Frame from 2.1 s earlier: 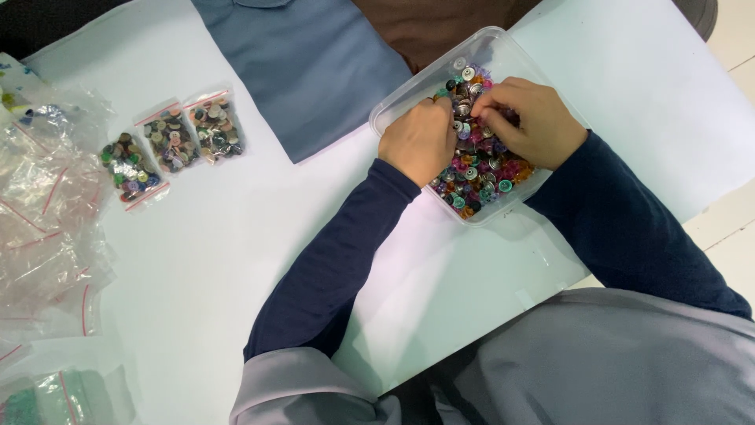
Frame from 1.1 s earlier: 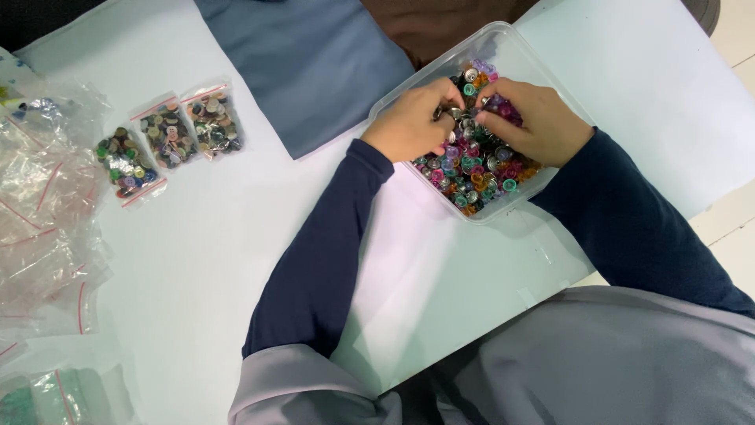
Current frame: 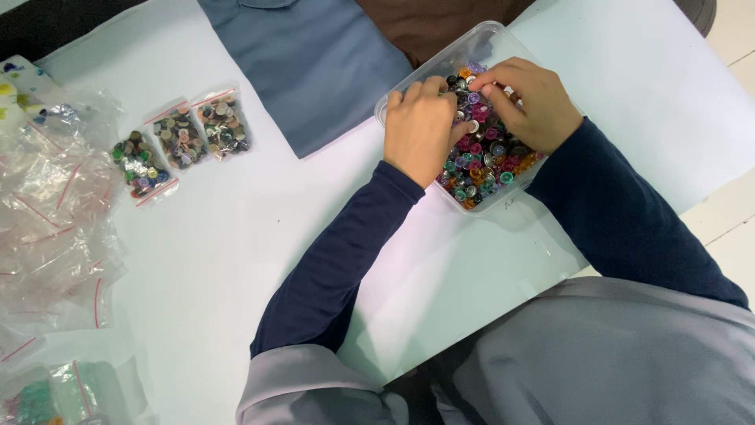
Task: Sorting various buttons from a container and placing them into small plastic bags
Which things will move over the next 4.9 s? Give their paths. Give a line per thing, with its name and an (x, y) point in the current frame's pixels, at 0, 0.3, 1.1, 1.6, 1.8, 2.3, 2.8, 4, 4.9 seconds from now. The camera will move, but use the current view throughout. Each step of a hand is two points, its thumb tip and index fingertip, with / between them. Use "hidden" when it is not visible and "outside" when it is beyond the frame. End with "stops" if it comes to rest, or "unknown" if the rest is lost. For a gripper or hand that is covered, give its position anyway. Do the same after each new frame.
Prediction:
translucent purple button: hidden hidden hidden (344, 193) (350, 187) (343, 187) (340, 190) (324, 192) (324, 192)
translucent purple button: hidden hidden (376, 182) (376, 162) (377, 163) (377, 165) (375, 165) (356, 174) (356, 174)
left hand: (471, 128)/(446, 116) (470, 100)/(450, 115) (339, 177)/(325, 186) (344, 195)/(324, 203) (346, 198)/(330, 194) (343, 196)/(327, 194) (338, 196)/(324, 196) (436, 138)/(433, 137) (434, 126)/(427, 139)
right hand: (486, 90)/(472, 91) (473, 111)/(480, 106) (354, 208)/(340, 206) (352, 187)/(348, 176) (354, 189)/(349, 175) (351, 191)/(350, 179) (353, 191)/(347, 174) (451, 158)/(457, 142) (447, 111)/(442, 96)

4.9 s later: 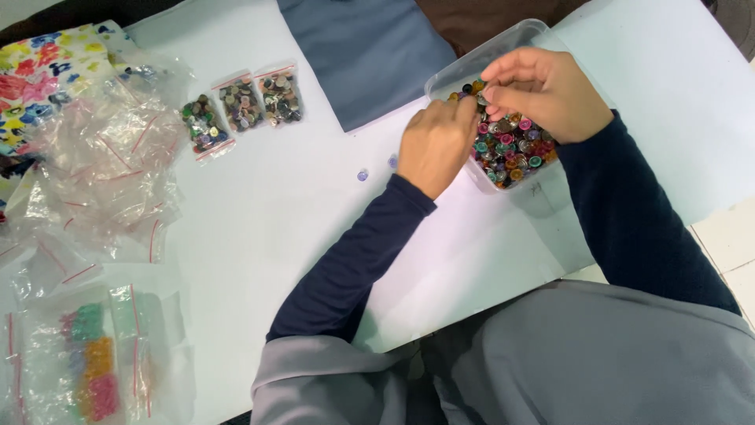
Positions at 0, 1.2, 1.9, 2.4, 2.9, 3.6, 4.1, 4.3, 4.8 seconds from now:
translucent purple button: (362, 175) (362, 175) (362, 175) (346, 175) (339, 177) (313, 192) stops
translucent purple button: (393, 162) (393, 162) (393, 162) (371, 166) (344, 175) stops
translucent purple button: hidden hidden hidden hidden hidden (391, 157) (362, 168) stops
left hand: (472, 110)/(464, 121) (319, 189)/(314, 189) (321, 194)/(315, 191) (340, 187)/(329, 173) (339, 185)/(329, 174) (345, 186)/(330, 165) (429, 146)/(424, 117) (493, 114)/(488, 86) (477, 139)/(471, 102)
right hand: (487, 94)/(484, 81) (335, 188)/(332, 172) (339, 190)/(334, 171) (361, 175)/(357, 164) (371, 171)/(364, 150) (384, 165)/(379, 144) (419, 147)/(395, 129) (500, 95)/(484, 42) (478, 125)/(486, 84)

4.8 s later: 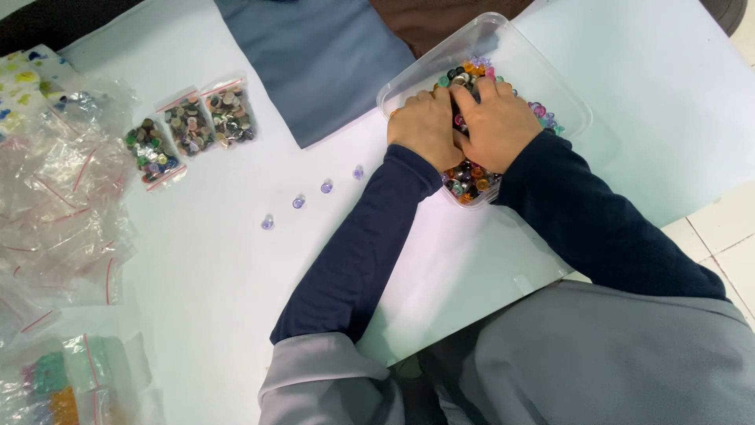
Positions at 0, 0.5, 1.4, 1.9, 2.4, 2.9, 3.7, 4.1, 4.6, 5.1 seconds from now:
left hand: (451, 143)/(440, 104) (473, 97)/(465, 112) (458, 100)/(470, 81) (468, 116)/(469, 97) (465, 95)/(473, 88) (475, 95)/(466, 104) (386, 201)/(383, 195) (352, 203)/(349, 200) (357, 203)/(354, 184) (357, 196)/(359, 180)
right hand: (448, 131)/(454, 85) (464, 96)/(484, 106) (486, 120)/(465, 91) (483, 120)/(467, 99) (469, 125)/(466, 81) (472, 108)/(462, 88) (390, 174)/(375, 158) (374, 184)/(365, 167) (367, 188)/(353, 162) (373, 184)/(357, 170)

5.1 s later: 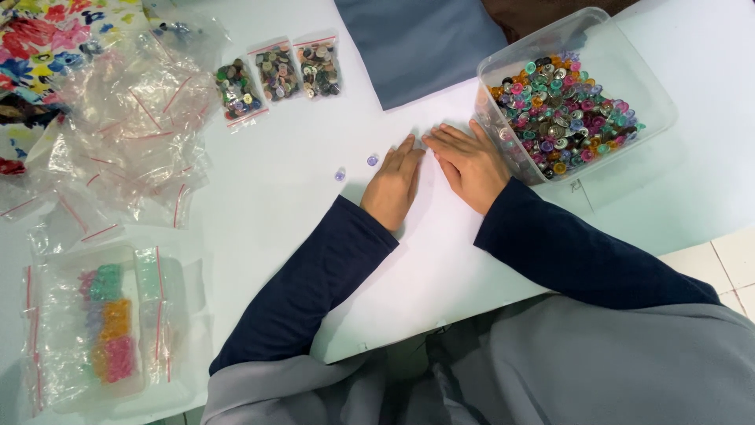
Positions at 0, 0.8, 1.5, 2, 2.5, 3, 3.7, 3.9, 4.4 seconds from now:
left hand: (415, 167)/(421, 151) (412, 169)/(417, 153) (547, 151)/(556, 101) (528, 117)/(531, 101) (545, 95)/(550, 95) (532, 81)/(558, 71) (543, 84)/(562, 74) (545, 87)/(560, 74) (534, 83)/(553, 59)
right hand: (436, 156)/(424, 140) (434, 156)/(430, 132) (541, 164)/(547, 98) (518, 160)/(532, 107) (563, 106)/(551, 86) (579, 100)/(558, 66) (570, 98)/(556, 70) (564, 97)/(555, 69) (554, 97)/(554, 74)

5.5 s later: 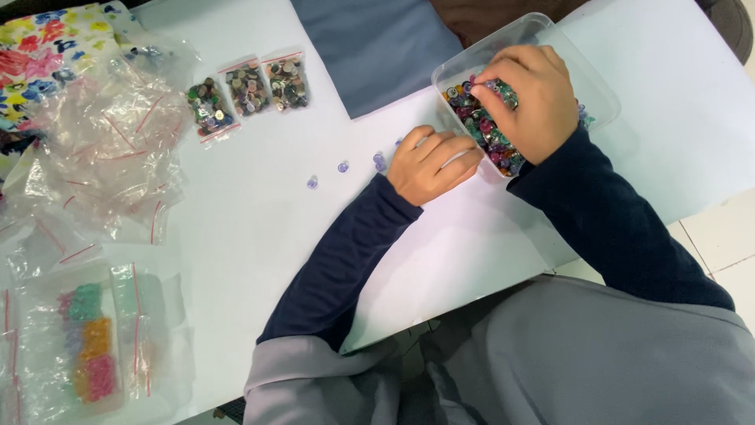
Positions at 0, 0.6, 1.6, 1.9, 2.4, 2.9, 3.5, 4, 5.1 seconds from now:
translucent purple button: (467, 86) (339, 165) (352, 170) (353, 171) (355, 173) (356, 168) stops
left hand: (477, 151)/(477, 151) (329, 188)/(319, 187) (328, 191)/(325, 171) (330, 189)/(324, 170) (334, 190)/(309, 155) (393, 144)/(373, 98) (497, 160)/(493, 95) (477, 140)/(483, 110) (502, 107)/(518, 81)
right hand: (476, 85)/(482, 81) (350, 179)/(342, 165) (356, 173)/(344, 166) (354, 177)/(345, 171) (356, 178)/(345, 169) (407, 132)/(386, 106) (494, 155)/(494, 87) (500, 144)/(505, 100) (520, 101)/(509, 85)

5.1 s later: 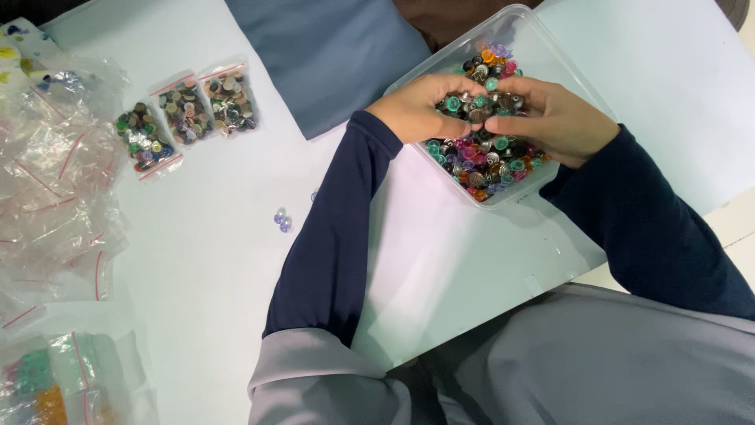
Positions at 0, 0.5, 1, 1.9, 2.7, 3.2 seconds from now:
translucent purple button: hidden hidden (510, 103) (504, 92) (487, 82) (287, 194)
translucent purple button: hidden hidden hidden hidden (457, 118) (265, 214)
left hand: (470, 129)/(487, 95) (481, 116)/(490, 83) (484, 109)/(485, 77) (487, 134)/(490, 81) (471, 127)/(453, 119) (284, 214)/(258, 215)
right hand: (488, 124)/(477, 102) (488, 111)/(477, 113) (510, 108)/(502, 117) (501, 99)/(488, 94) (490, 91)/(474, 80) (293, 204)/(270, 188)

